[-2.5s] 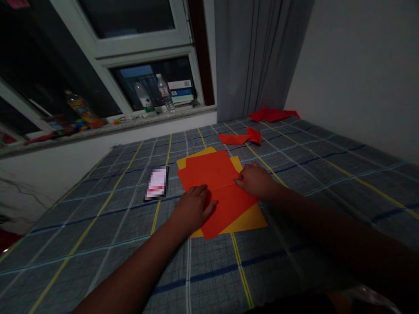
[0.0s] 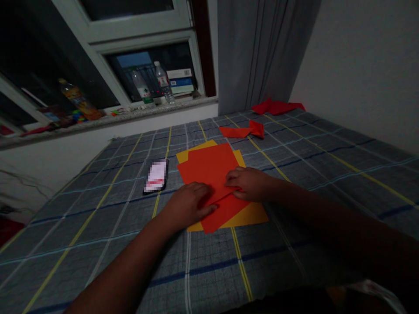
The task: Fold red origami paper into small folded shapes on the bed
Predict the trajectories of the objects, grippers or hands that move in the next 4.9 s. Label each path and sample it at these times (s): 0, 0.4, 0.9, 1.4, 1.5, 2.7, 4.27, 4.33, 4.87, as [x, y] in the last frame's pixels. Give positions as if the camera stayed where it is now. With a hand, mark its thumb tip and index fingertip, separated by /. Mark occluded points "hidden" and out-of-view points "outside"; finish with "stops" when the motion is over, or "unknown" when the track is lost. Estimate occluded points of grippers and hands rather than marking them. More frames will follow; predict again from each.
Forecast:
folded red origami paper: [219, 192] [218, 186] [216, 186] [213, 190] [213, 190] [212, 193] [214, 187] [215, 187] [217, 183]
left hand: [214, 207]/[215, 194] [206, 193]/[210, 195] [204, 190]/[205, 192] [204, 189]/[205, 189] [204, 189]/[206, 189] [211, 210]/[211, 195] [206, 197]/[207, 197] stops
right hand: [235, 193]/[226, 190] [231, 186]/[232, 190] [226, 179]/[218, 173] [221, 208]/[214, 184] [221, 209]/[215, 184] [221, 216]/[213, 191] [222, 200]/[223, 190] [225, 198]/[228, 188] [232, 181]/[235, 175]

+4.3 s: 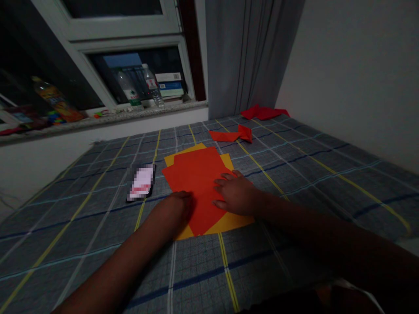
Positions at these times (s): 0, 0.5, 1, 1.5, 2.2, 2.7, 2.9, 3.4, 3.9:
folded red origami paper: [203, 191] [206, 187] [206, 185] [205, 182] [205, 180] [203, 188] [205, 187] [204, 185] [206, 192]
left hand: [193, 202]/[195, 202] [192, 202]/[196, 200] [194, 200]/[196, 191] [192, 196]/[194, 192] [188, 193]/[193, 188] [197, 197]/[200, 193] [200, 198]/[201, 194] [194, 198]/[199, 191] [201, 203]/[206, 199]
right hand: [213, 203]/[216, 192] [220, 185]/[224, 179] [224, 183]/[221, 184] [221, 185]/[219, 184] [220, 181]/[218, 182] [209, 192]/[209, 191] [210, 190]/[212, 191] [216, 187]/[211, 184] [213, 199]/[210, 198]

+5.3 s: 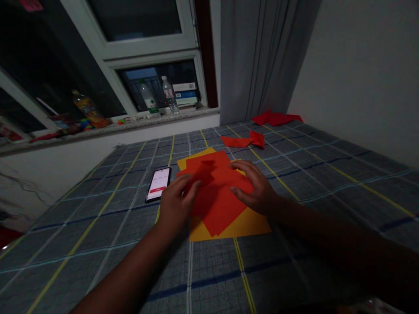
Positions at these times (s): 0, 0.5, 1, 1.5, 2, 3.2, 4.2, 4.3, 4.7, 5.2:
folded red origami paper: [216, 176] [220, 208] [221, 203] [227, 211] [229, 208] [225, 192] [221, 189] [221, 187] [197, 185] [214, 188]
right hand: [230, 188]/[227, 166] [220, 196]/[234, 198] [224, 187]/[231, 191] [226, 182]/[231, 187] [226, 183]/[234, 187] [226, 195]/[223, 201] [229, 186]/[227, 188] [230, 182]/[228, 184] [241, 164]/[240, 166] [224, 186]/[224, 182]

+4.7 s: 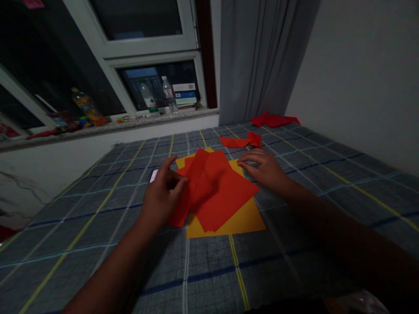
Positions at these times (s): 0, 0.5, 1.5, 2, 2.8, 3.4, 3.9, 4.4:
folded red origami paper: [194, 186] [211, 189] [214, 201] [215, 203] [215, 202] [219, 197] stops
left hand: [187, 183]/[181, 162] [203, 191]/[201, 178] [213, 202]/[216, 198] [221, 217]/[215, 197] [218, 221]/[214, 196] [226, 234]/[215, 199] [218, 223]/[216, 196] [207, 211]/[213, 192]
right hand: [238, 166]/[237, 168] [221, 187]/[221, 183] [221, 201]/[215, 196] [224, 222]/[216, 200] [227, 225]/[216, 198] [232, 202]/[225, 184] [233, 204]/[227, 193] [228, 198]/[225, 194]

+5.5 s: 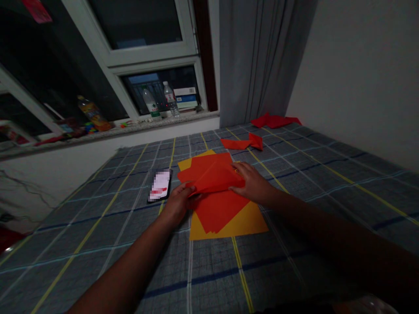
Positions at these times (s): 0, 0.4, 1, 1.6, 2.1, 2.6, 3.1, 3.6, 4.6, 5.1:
folded red origami paper: [213, 177] [211, 180] [214, 181] [216, 181] [218, 185] stops
left hand: [196, 188]/[197, 184] [186, 183]/[188, 180] [195, 186]/[192, 182] [200, 192]/[200, 192] [199, 193]/[200, 192] [197, 196]/[205, 193] [195, 195]/[202, 191] [196, 193]/[199, 192] [197, 193]/[200, 193] [197, 194]/[203, 188]
right hand: [231, 186]/[228, 167] [236, 182]/[234, 183] [236, 181]/[234, 183] [235, 179]/[230, 179] [246, 183]/[234, 182] [242, 184]/[233, 182] [242, 187]/[236, 185] [240, 186]/[236, 186] [237, 183]/[233, 184] [237, 184]/[232, 183]

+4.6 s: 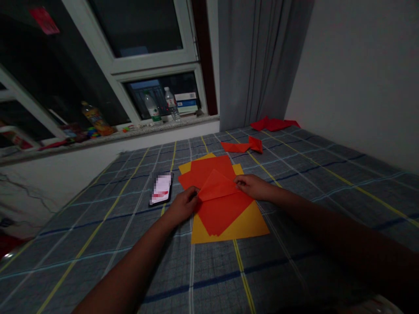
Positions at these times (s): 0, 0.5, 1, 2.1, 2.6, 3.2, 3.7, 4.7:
folded red origami paper: [217, 187] [218, 188] [218, 189] [219, 189] [217, 193] [217, 190] [214, 185] [227, 185]
left hand: [198, 196]/[202, 196] [198, 197]/[205, 191] [200, 199]/[205, 196] [204, 201]/[207, 195] [206, 198]/[213, 192] [214, 207]/[219, 202] [194, 187]/[192, 188] [207, 195]/[202, 193]
right hand: [238, 185]/[234, 187] [238, 186]/[233, 186] [239, 189]/[232, 186] [238, 190]/[236, 189] [225, 204]/[212, 199] [224, 201]/[219, 198] [232, 192]/[224, 178] [239, 168]/[236, 165]

